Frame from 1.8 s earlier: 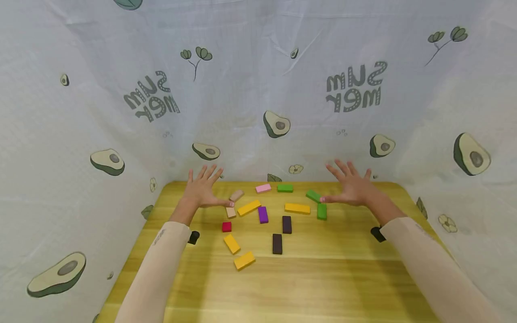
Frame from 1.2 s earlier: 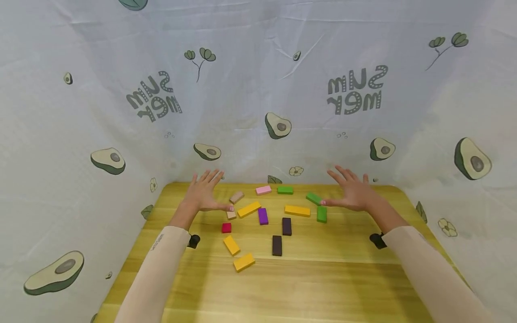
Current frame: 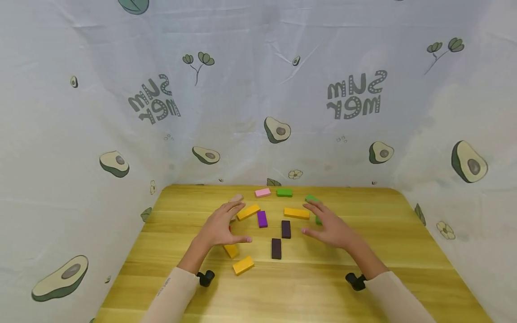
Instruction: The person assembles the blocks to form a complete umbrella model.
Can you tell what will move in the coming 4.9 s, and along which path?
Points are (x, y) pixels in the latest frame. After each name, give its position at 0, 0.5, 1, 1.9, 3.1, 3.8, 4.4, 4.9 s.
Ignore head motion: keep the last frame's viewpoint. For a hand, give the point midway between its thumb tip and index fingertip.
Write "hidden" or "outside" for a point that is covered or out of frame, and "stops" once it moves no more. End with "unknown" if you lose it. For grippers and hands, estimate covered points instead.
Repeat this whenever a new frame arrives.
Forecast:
dark brown block: (276, 249) (276, 249) (276, 249) (275, 249) (274, 260) (274, 267) stops
left hand: (257, 222) (273, 238) (282, 248) (287, 252) (287, 264) (288, 272) stops
right hand: (312, 217) (297, 226) (294, 231) stops

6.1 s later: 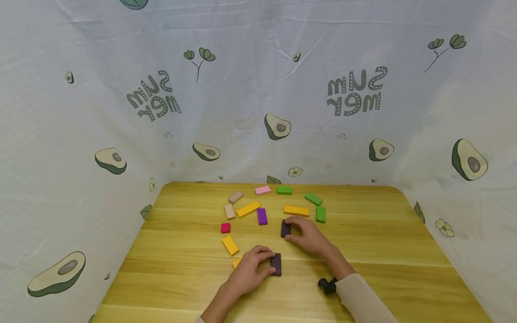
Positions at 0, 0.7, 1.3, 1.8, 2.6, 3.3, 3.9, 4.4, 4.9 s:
dark brown block: (286, 229) (280, 235) (278, 242) (277, 243) stops
left hand: (286, 264) (286, 264) (286, 265) (286, 265) (286, 264) (286, 264) (286, 266) (286, 266) (280, 245)
right hand: (295, 231) (289, 239) (285, 246) (286, 245) (286, 247) (285, 249) (284, 256) stops

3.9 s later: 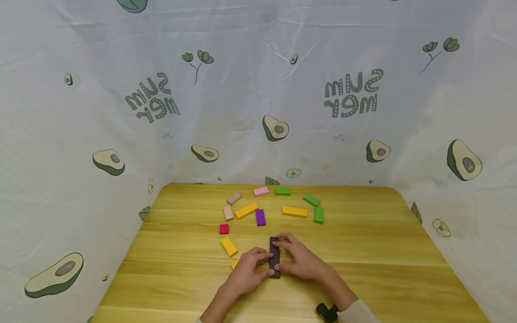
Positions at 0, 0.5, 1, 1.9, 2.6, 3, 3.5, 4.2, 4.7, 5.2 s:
purple block: (260, 217) (260, 217) (260, 217) (261, 217) (261, 218) (262, 219) (270, 226) (272, 227) stops
left hand: (284, 266) (285, 266) (278, 246) (274, 217) (272, 220) (273, 221) (281, 228) stops

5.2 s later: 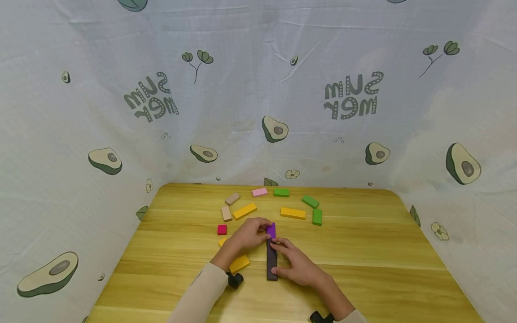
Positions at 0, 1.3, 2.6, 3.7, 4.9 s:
left hand: (281, 232) (283, 253) (284, 254) unknown

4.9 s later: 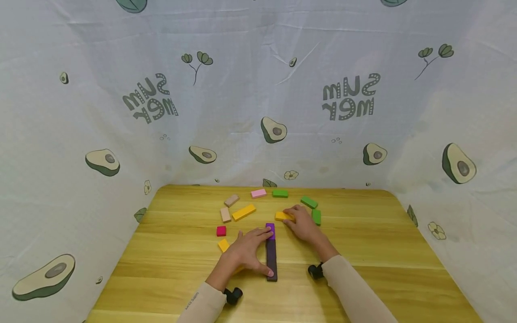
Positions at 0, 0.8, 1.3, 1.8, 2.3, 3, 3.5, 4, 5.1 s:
right hand: (294, 217) (287, 221) (288, 222) (288, 223) (288, 223) (287, 223) (288, 224) (280, 241) (280, 243)

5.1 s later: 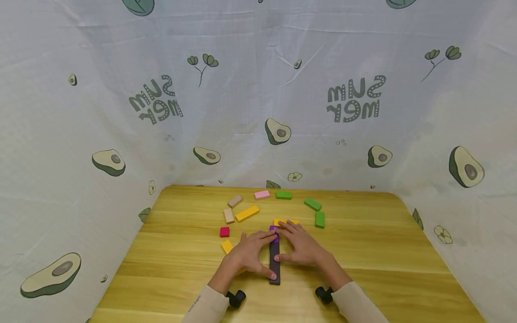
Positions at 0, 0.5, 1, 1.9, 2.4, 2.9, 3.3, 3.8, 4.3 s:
left hand: (287, 256) (286, 257) (280, 256) (257, 269) (257, 267) (256, 228) (257, 213) (258, 214) (265, 217)

